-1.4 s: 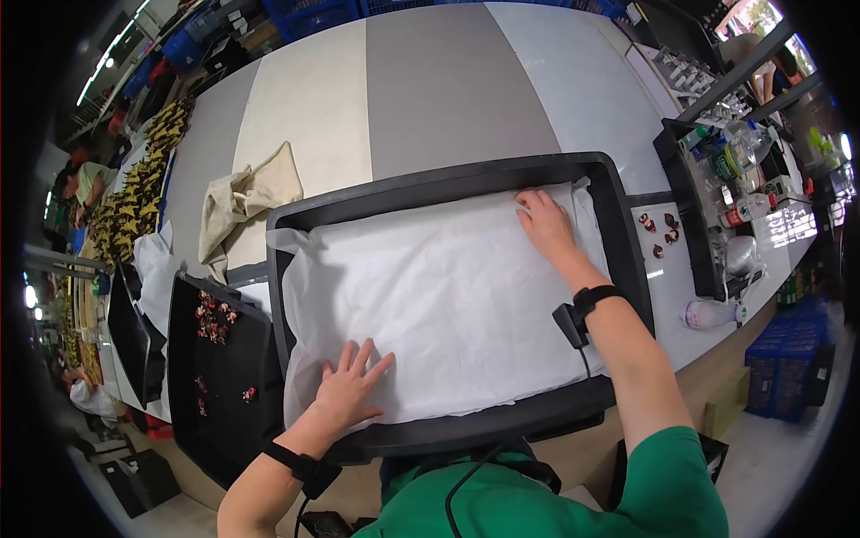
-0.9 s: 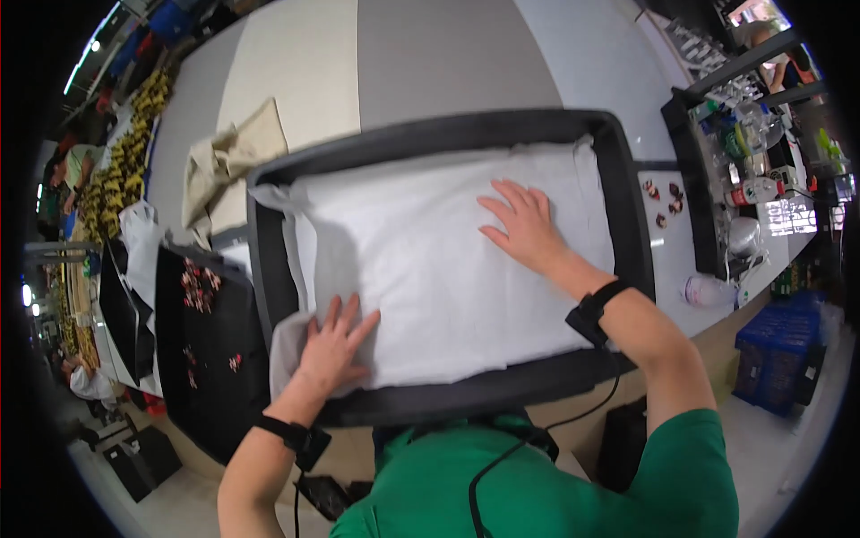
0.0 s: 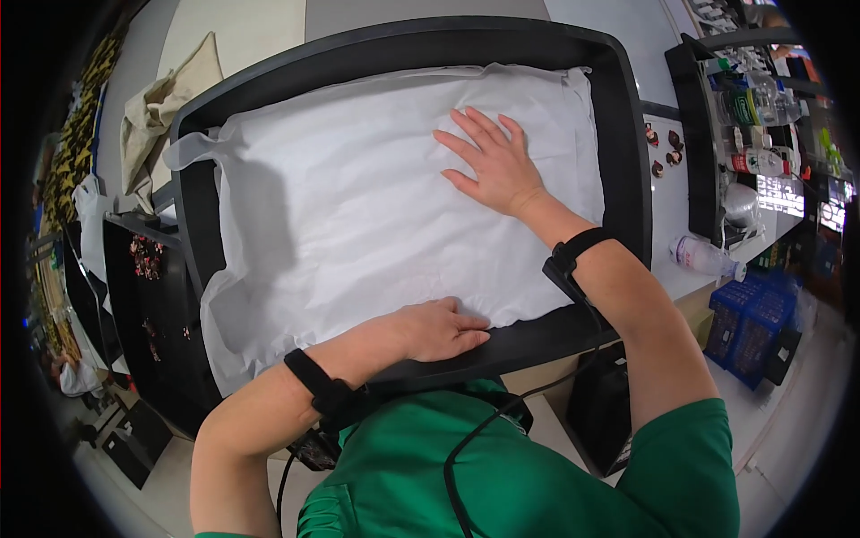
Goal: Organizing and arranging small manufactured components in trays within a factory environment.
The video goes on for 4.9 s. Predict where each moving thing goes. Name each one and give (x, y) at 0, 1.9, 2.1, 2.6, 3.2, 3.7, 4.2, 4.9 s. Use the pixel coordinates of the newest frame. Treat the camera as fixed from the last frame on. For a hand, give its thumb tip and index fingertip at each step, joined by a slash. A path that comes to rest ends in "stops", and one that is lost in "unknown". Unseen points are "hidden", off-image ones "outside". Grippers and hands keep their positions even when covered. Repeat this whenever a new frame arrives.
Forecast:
white paper liner: (396, 215) (405, 196) (407, 197) (404, 201) (400, 209) (161, 302) stops
left hand: (481, 337)/(482, 323) (384, 165)/(375, 120) (385, 164)/(375, 119) (381, 157)/(372, 113) (390, 157)/(382, 114) (388, 160)/(377, 105) (173, 320)/(165, 300) (182, 299)/(152, 285)
right hand: (449, 172)/(440, 136) (433, 171)/(427, 132) (445, 134)/(441, 101) (528, 158)/(526, 150) (555, 305)/(555, 304) (558, 288)/(562, 283) (525, 247)/(530, 234) (172, 243)/(162, 212)

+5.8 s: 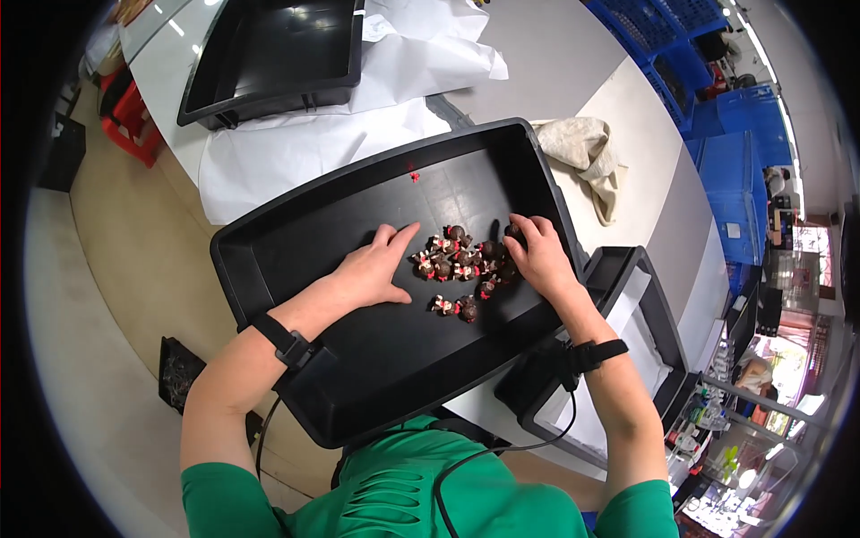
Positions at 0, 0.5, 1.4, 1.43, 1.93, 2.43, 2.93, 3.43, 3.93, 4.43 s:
large handful of brown and red figurines: (461, 258) (452, 268) (628, 377) (630, 387) (624, 410) stops
small handful of brown and red figurines: hidden hidden (470, 303) (470, 303) (470, 303) (473, 311) (457, 302) (431, 329) (462, 323) (473, 339)
pair of brown and red figurines: hidden hidden hidden hidden hidden hidden hidden (414, 340) (412, 360) (411, 362)
left hand: (406, 297)/(417, 225) (447, 295)/(438, 220) (625, 396)/(650, 380) (629, 401)/(656, 387) (398, 283)/(402, 256) (418, 342)/(448, 283) (410, 328)/(432, 300) (415, 200)/(431, 176) (393, 245)/(409, 238) (416, 337)/(422, 338)
right hand: (502, 240)/(510, 216) (457, 239)/(460, 237) (645, 393)/(637, 375) (646, 405)/(641, 386) (659, 397)/(654, 390) (501, 328)/(494, 277) (466, 335)/(461, 282) (426, 360)/(421, 330) (452, 339)/(450, 331) (448, 341)/(456, 339)

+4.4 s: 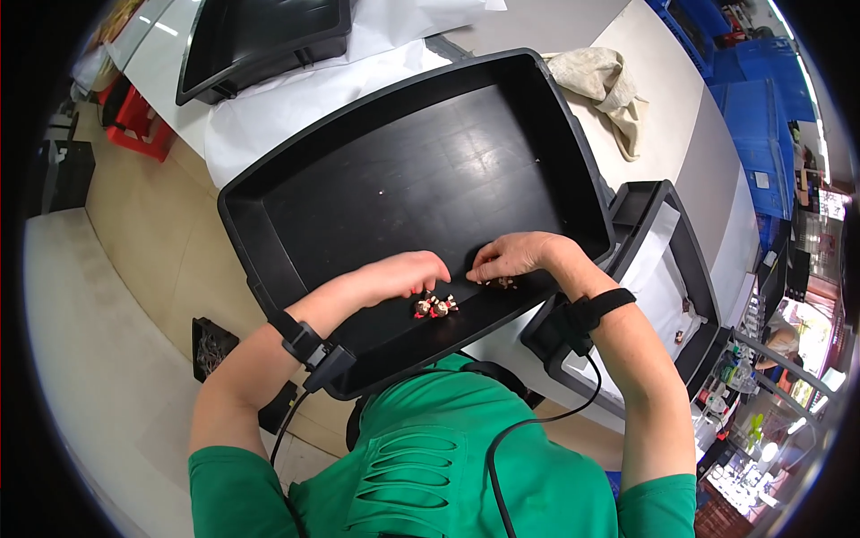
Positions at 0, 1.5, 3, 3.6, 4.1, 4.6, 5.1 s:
pair of brown and red figurines: (434, 307) (634, 342) (640, 327) (658, 335) (675, 325) stops
left hand: (437, 279)/(444, 280) (634, 362)/(640, 339) (648, 331)/(652, 311) (650, 341)/(663, 331) (670, 305)/(682, 298) (674, 310)/(680, 306) (672, 326)/(681, 321)
right hand: (472, 282)/(481, 280) (641, 404)/(645, 398) (654, 405)/(656, 398) (651, 377)/(654, 372) (665, 351)/(676, 341) (660, 339)/(666, 333) (666, 340)/(680, 333)

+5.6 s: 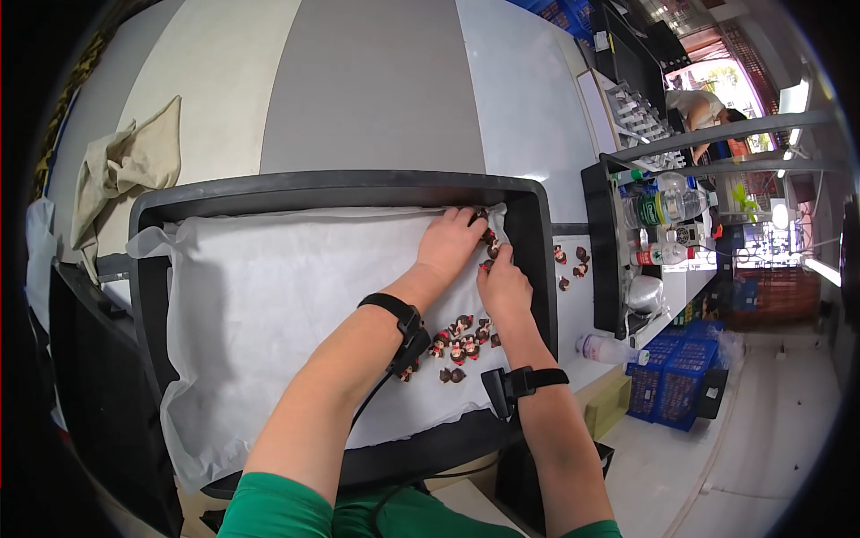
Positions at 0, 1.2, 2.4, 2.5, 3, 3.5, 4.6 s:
large handful of brown and red figurines: (462, 339) (462, 339) (475, 337) (474, 332) (472, 311) (477, 311) (482, 303)
left hand: (474, 241)/(477, 226) (468, 254)/(478, 246) (461, 339)/(457, 317) (462, 328)/(459, 309) (472, 283)/(483, 272) (467, 304)/(472, 283) (481, 304)/(485, 296)
right hand: (482, 270)/(504, 253) (487, 271)/(491, 268) (495, 322)/(493, 302) (492, 316)/(494, 297) (482, 317)/(491, 305) (483, 302)/(488, 299) (483, 333)/(493, 322)

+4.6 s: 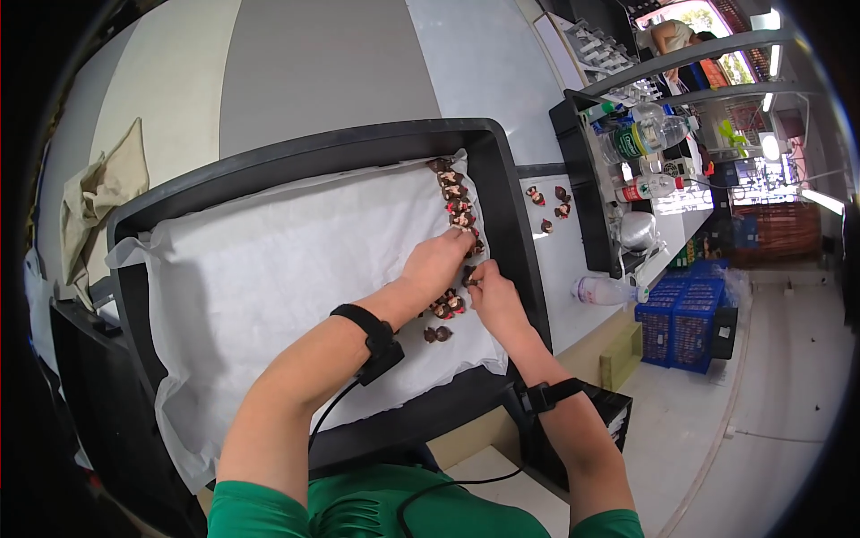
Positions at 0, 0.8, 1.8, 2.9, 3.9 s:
large handful of brown and red figurines: (461, 256) (468, 239) (475, 267) (476, 259) (475, 258)
left hand: (462, 257)/(464, 249) (422, 314)/(427, 283) (458, 291)/(469, 272) (474, 309)/(478, 290) (388, 367)/(382, 335)
right hand: (470, 288)/(478, 275) (478, 266)/(487, 253) (474, 336)/(490, 317) (486, 337)/(493, 326) (442, 345)/(433, 326)

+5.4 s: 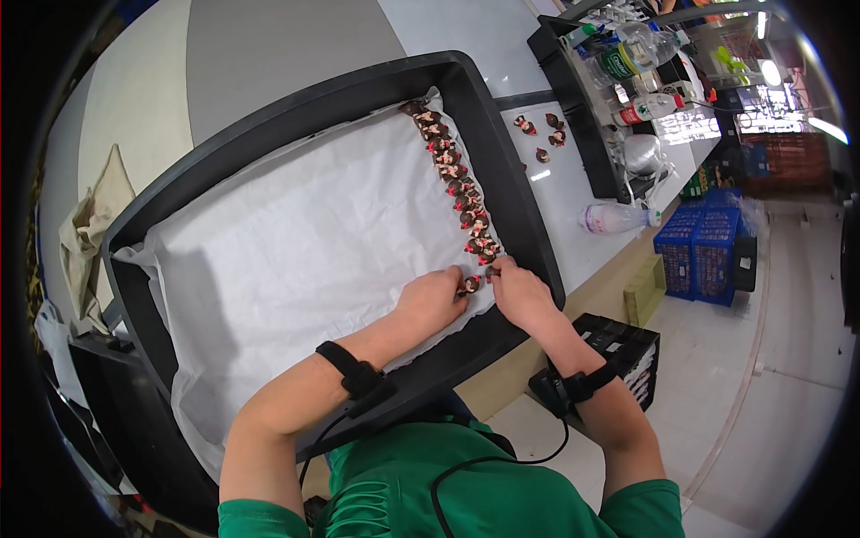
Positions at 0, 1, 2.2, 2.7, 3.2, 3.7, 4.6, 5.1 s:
brown figurine: (493, 272) (495, 290) (500, 284) (502, 278) (500, 274) stops
brown and red figurine: (469, 285) (477, 290) hidden hidden (471, 255) (472, 255) (483, 233) (481, 222)
left hand: (465, 299)/(454, 286) (478, 303)/(475, 289) (487, 293)/(496, 287) (486, 293)/(497, 284) (470, 260)/(478, 251) (465, 270)/(470, 250) (469, 251)/(471, 241) (472, 243)/(481, 237)
right hand: (494, 277)/(496, 271) (519, 294)/(516, 287) (507, 298)/(507, 293) stops

